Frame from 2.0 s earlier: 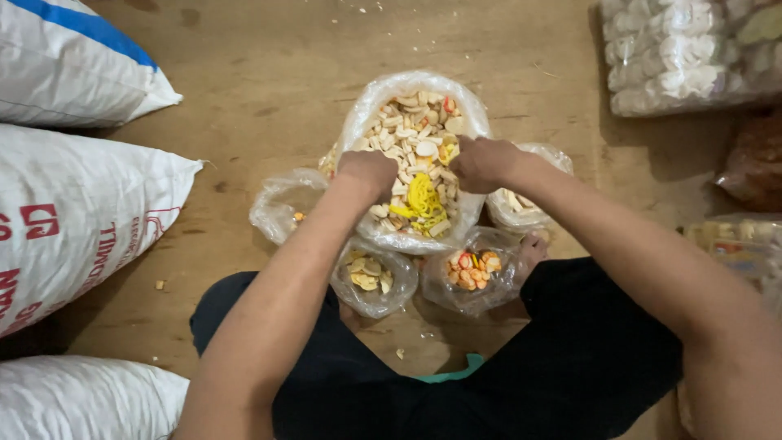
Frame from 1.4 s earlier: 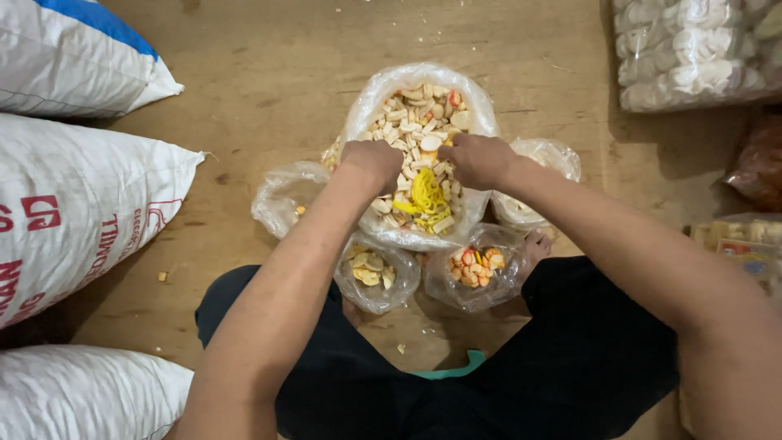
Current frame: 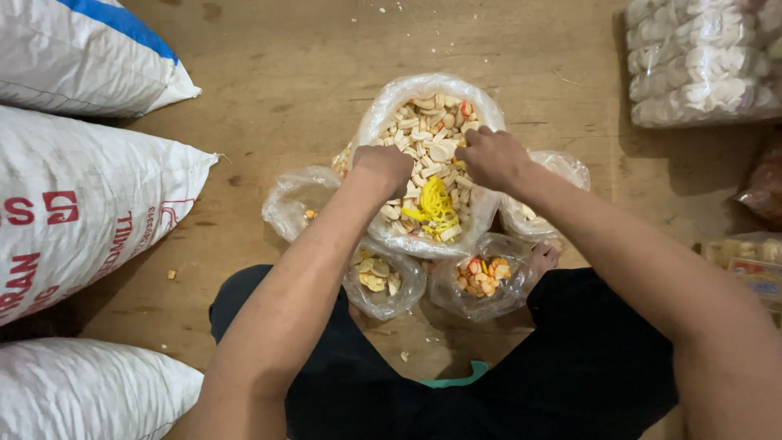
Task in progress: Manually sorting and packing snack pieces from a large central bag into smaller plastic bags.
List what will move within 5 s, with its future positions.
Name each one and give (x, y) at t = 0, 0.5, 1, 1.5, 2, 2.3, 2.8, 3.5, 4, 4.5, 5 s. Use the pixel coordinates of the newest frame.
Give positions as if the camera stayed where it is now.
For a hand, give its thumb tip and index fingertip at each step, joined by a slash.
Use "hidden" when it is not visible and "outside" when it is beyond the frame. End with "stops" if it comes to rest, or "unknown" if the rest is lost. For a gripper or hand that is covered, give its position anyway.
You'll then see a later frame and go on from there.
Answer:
left hand: (395, 188)/(395, 179) (394, 192)/(394, 183) (395, 193)/(394, 183) (389, 185)/(383, 174) (393, 187)/(386, 173) (393, 181)/(388, 168) (392, 186)/(385, 173) (396, 192)/(394, 176) (415, 199)/(405, 168) (410, 197)/(402, 178) (401, 182)/(396, 167)
right hand: (471, 166)/(464, 159) (451, 156)/(452, 154) (454, 163)/(464, 150) (467, 205)/(472, 201) (473, 237)/(475, 236) (455, 137)/(458, 114) (456, 159)/(460, 152) (449, 195)/(443, 176) (406, 117)/(412, 103) (408, 115)/(413, 114) (427, 151)/(422, 131)

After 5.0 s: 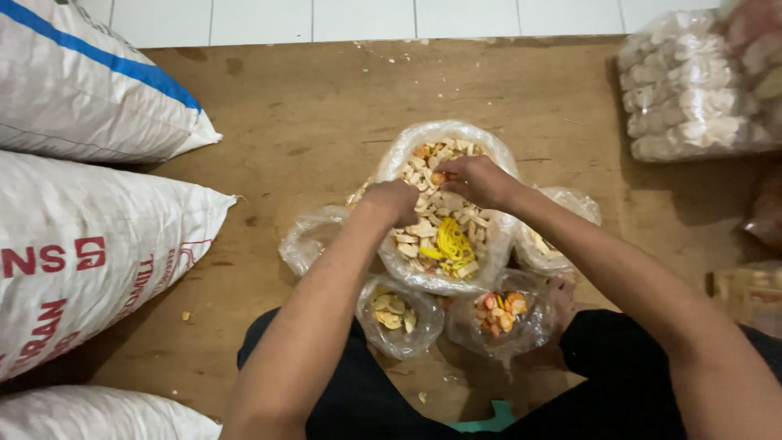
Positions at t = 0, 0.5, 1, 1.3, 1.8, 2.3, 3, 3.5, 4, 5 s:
round white cracker: hidden (452, 259) (452, 259) (452, 259) (452, 259) (452, 259) (452, 259) (450, 258) (472, 268) (589, 250)
orange snack piece: (436, 178) (457, 206) (475, 266) (498, 307) hidden hidden hidden hidden hidden hidden
left hand: (416, 220)/(410, 205) (449, 215)/(443, 212) (468, 283)/(460, 272) (497, 316)/(495, 301) (482, 266)/(478, 252) (462, 237)/(459, 237) (405, 293)/(403, 269) (405, 253)/(408, 241) (403, 246)/(407, 237) (410, 239)/(412, 224)
right hand: (440, 190)/(435, 171) (466, 220)/(458, 198) (564, 311)/(516, 287) (556, 281)/(532, 259) (493, 271)/(479, 237) (472, 253)/(443, 202) (491, 236)/(475, 219) (465, 277)/(440, 239) (469, 267)/(458, 257) (544, 227)/(536, 212)

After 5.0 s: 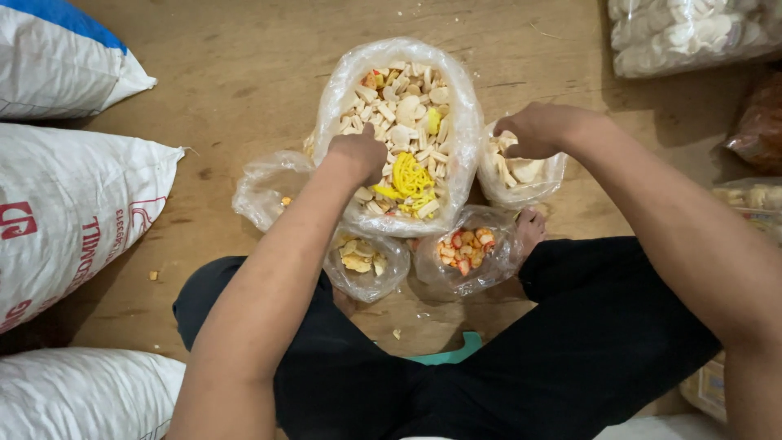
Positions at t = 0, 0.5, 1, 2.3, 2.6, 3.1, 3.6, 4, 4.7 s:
white cracker strip: hidden hidden hidden hidden hidden (405, 151) (452, 155) (517, 168) hidden
left hand: (368, 179)/(371, 163) (379, 162)/(383, 149) (374, 191)/(376, 183) (386, 176)/(386, 166) (393, 151)/(395, 139) (396, 158)/(403, 149) (410, 171)/(414, 156) (365, 166)/(373, 163) (388, 162)/(389, 158)
right hand: (506, 155)/(500, 139) (456, 174)/(442, 161) (441, 180)/(435, 176) (442, 157)/(436, 153) (450, 145)/(446, 141) (500, 147)/(494, 134) (466, 169)/(474, 165) (515, 166)/(516, 148) (454, 156)/(446, 138)

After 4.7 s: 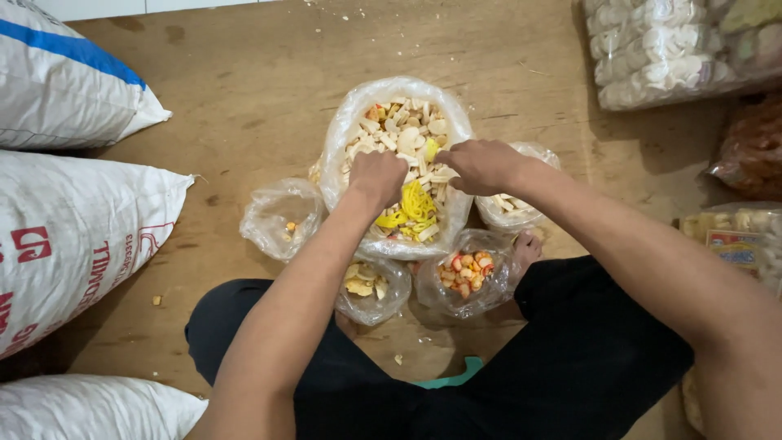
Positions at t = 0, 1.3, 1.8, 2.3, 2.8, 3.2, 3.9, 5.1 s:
yellow lattice cracker: (415, 202) (415, 202) (415, 202) (415, 202) (415, 202) (415, 202) (420, 204) (377, 122)
small yellow cracker fragment: (390, 220) (390, 220) (390, 220) (390, 220) (396, 218) (395, 185) (393, 125) (393, 125)
left hand: (389, 188)/(390, 185) (389, 203)/(387, 196) (393, 199)/(386, 186) (425, 174)/(426, 178) (380, 215)/(381, 208) (388, 193)/(381, 183) (413, 211)/(419, 204) (360, 191)/(363, 191)
right hand: (452, 182)/(443, 166) (488, 176)/(484, 165) (481, 151)/(483, 145) (434, 186)/(442, 177) (504, 191)/(514, 170) (490, 184)/(496, 170) (487, 186)/(489, 171) (470, 171)/(471, 163)

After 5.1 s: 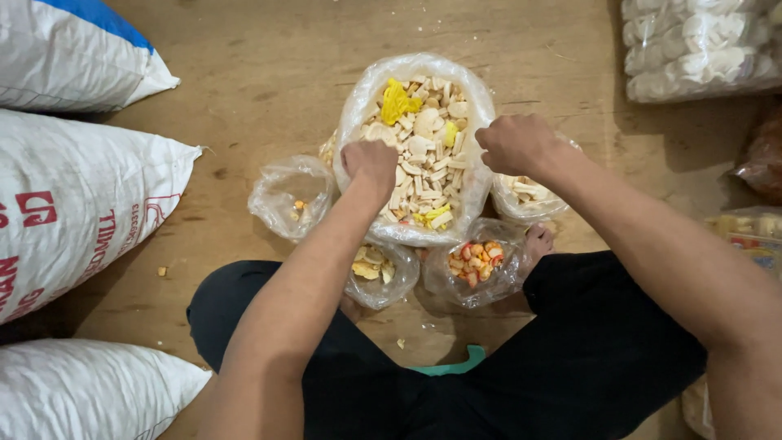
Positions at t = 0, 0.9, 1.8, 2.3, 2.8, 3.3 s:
left hand: (373, 173)/(377, 173) (388, 197)/(399, 159) (366, 192)/(365, 192) (380, 197)/(379, 197) (380, 178)/(384, 174) (373, 188)/(374, 190)

